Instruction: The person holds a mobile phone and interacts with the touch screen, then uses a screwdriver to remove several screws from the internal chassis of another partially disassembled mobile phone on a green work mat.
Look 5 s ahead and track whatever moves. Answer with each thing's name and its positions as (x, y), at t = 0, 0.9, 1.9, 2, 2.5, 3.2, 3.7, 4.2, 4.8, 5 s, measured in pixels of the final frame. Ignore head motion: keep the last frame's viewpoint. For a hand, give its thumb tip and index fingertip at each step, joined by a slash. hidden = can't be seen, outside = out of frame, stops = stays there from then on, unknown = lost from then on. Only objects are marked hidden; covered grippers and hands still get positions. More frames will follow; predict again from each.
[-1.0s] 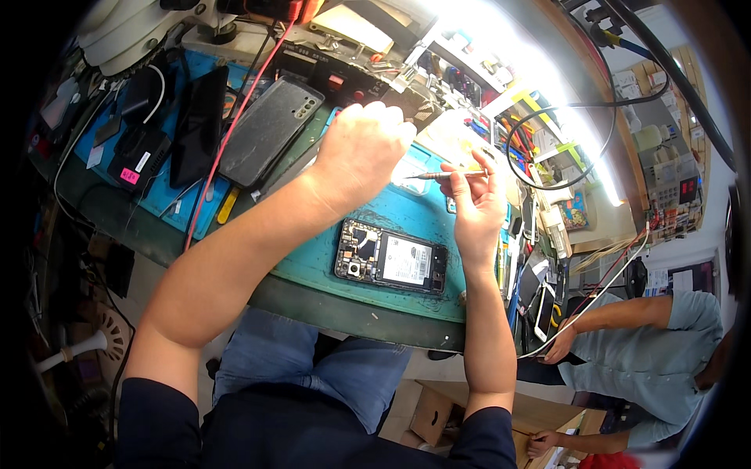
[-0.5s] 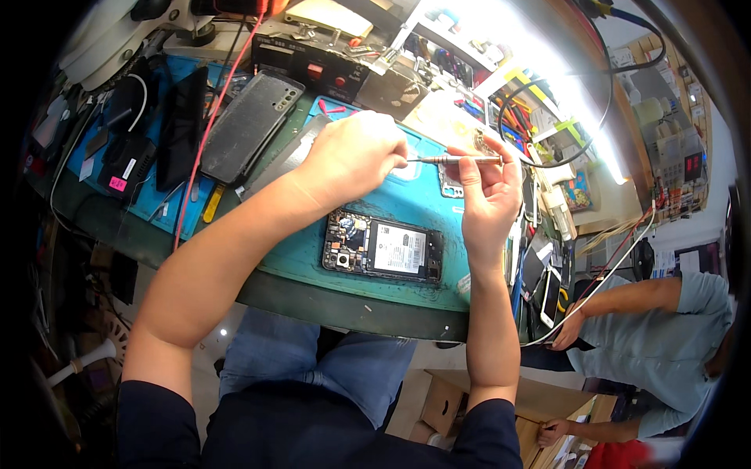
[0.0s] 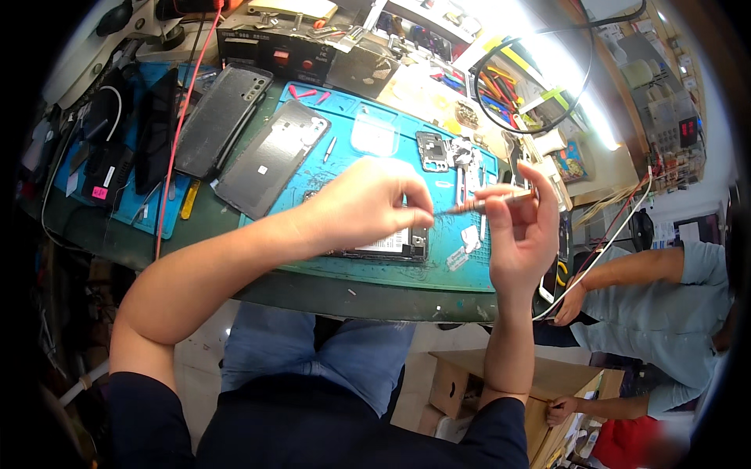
slim precision screwdriver: (481, 204) (455, 248) (490, 243) (474, 246) (455, 248) (455, 241) (455, 243) (456, 242) (455, 244) (482, 231)
left hand: (426, 223)/(424, 213) (407, 257)/(414, 251) (430, 253)/(430, 240) (421, 253)/(423, 245) (409, 253)/(415, 250) (387, 140)/(394, 134) (372, 123)/(377, 118) (374, 123)/(378, 117) (371, 118)/(374, 112) (367, 96)/(370, 85)
right hand: (490, 199)/(517, 163) (453, 252)/(461, 219) (493, 244)/(524, 207) (475, 244)/(503, 205) (454, 248)/(470, 211) (453, 243)/(475, 194) (447, 245)/(470, 195) (449, 243)/(469, 194) (454, 243)/(466, 196) (491, 216)/(513, 175)

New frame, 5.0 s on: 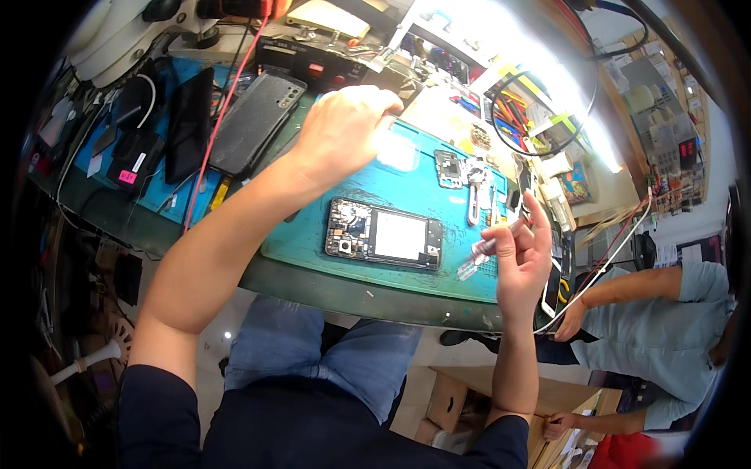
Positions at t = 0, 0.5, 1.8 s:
slim precision screwdriver: (490, 244) (485, 203) hidden
black phone motherboard cover: (449, 169) (449, 169) (427, 159)
left hand: (394, 115)/(396, 105) (365, 85)/(378, 59) (422, 132)/(413, 134)
right hand: (500, 230)/(521, 194) (480, 209)/(490, 194) (411, 180)/(431, 145)

